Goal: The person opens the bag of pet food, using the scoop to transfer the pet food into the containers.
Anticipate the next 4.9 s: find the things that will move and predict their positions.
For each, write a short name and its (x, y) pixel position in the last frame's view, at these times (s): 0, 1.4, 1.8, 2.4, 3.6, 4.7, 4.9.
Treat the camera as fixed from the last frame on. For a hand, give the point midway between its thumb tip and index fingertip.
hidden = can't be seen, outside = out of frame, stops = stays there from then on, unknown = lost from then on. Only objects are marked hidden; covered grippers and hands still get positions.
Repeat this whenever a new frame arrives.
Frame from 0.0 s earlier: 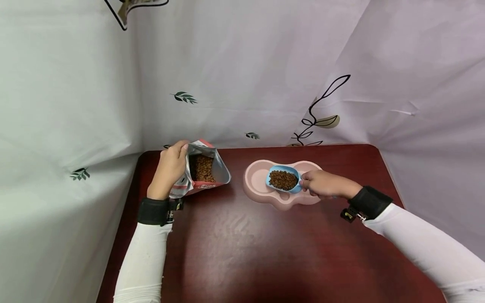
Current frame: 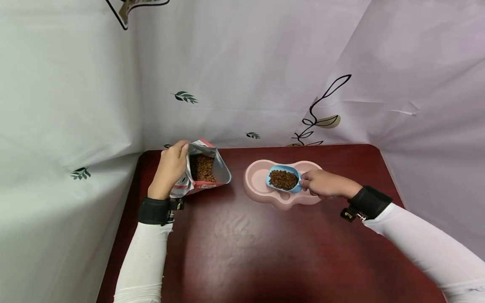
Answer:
light blue plastic scoop: (286, 179) (281, 172) (281, 173) (281, 171) (253, 197) (234, 189) (232, 189)
left hand: (188, 142) (189, 143) (189, 143) (198, 147) (221, 167) (224, 172) (224, 173)
right hand: (306, 189) (297, 181) (298, 181) (298, 182) (273, 208) (245, 200) (241, 198)

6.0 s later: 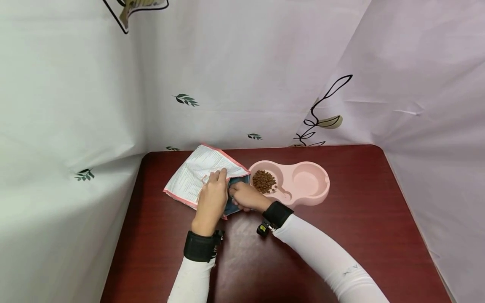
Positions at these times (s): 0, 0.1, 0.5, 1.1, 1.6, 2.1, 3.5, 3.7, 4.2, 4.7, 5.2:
red and white pet food bag: (203, 178) (204, 177) (203, 178) (202, 178) (199, 175) (197, 174) stops
light blue plastic scoop: hidden hidden hidden (230, 188) (235, 188) (238, 183) (314, 182) (322, 182) (327, 183) (323, 183) (326, 180)
left hand: (227, 175) (228, 175) (226, 175) (225, 173) (218, 167) (207, 156) (185, 143) stops
right hand: (230, 196) (230, 196) (231, 197) (236, 197) (248, 200) (256, 198) (334, 198) (343, 198) (349, 195) (346, 192) (346, 189)

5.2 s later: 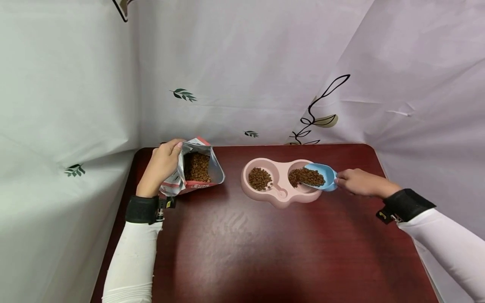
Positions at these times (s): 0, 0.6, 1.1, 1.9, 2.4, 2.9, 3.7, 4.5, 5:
light blue plastic scoop: (322, 178) (323, 174) (323, 173) (329, 164) (342, 177) (339, 183) stops
right hand: (341, 187) (338, 182) (338, 182) (343, 184) (343, 194) (339, 195) (333, 197) unknown

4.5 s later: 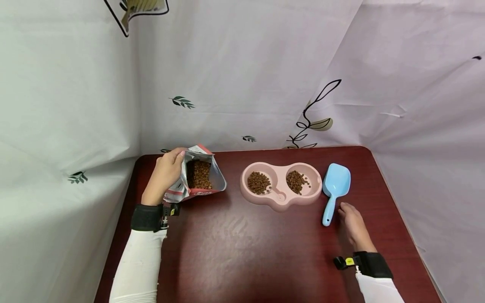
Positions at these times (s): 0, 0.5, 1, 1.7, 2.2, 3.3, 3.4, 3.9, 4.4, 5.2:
red and white pet food bag: (194, 175) (196, 175) (198, 181) (206, 187) (207, 192) (205, 188) stops
left hand: (185, 150) (187, 151) (190, 158) (202, 166) (201, 171) (188, 200) (186, 195) (181, 191) (172, 184) (173, 185)

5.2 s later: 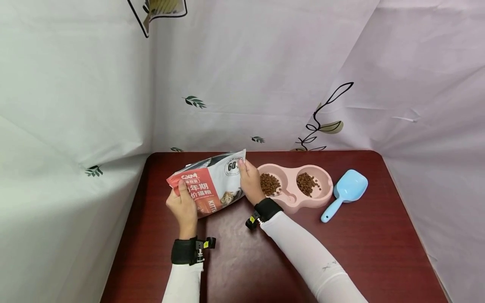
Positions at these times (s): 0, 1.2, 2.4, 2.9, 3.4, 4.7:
left hand: (184, 183) (177, 166) (190, 165) (202, 169) (200, 171) (198, 167)
right hand: (238, 162) (236, 149) (232, 146) (204, 170) (205, 167) (217, 160)

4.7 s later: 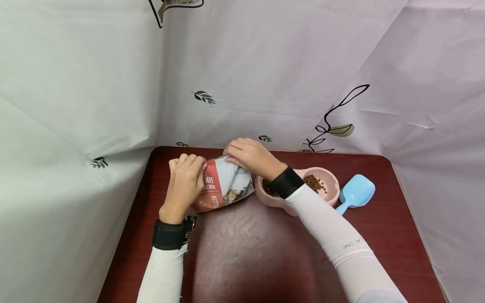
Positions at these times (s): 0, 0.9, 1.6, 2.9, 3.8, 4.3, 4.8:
left hand: (205, 164) (215, 160) (214, 161) (213, 161) (217, 165) (207, 167) (201, 163)
right hand: (224, 158) (243, 154) (237, 152) (224, 158) (222, 162) (225, 161) (227, 156)

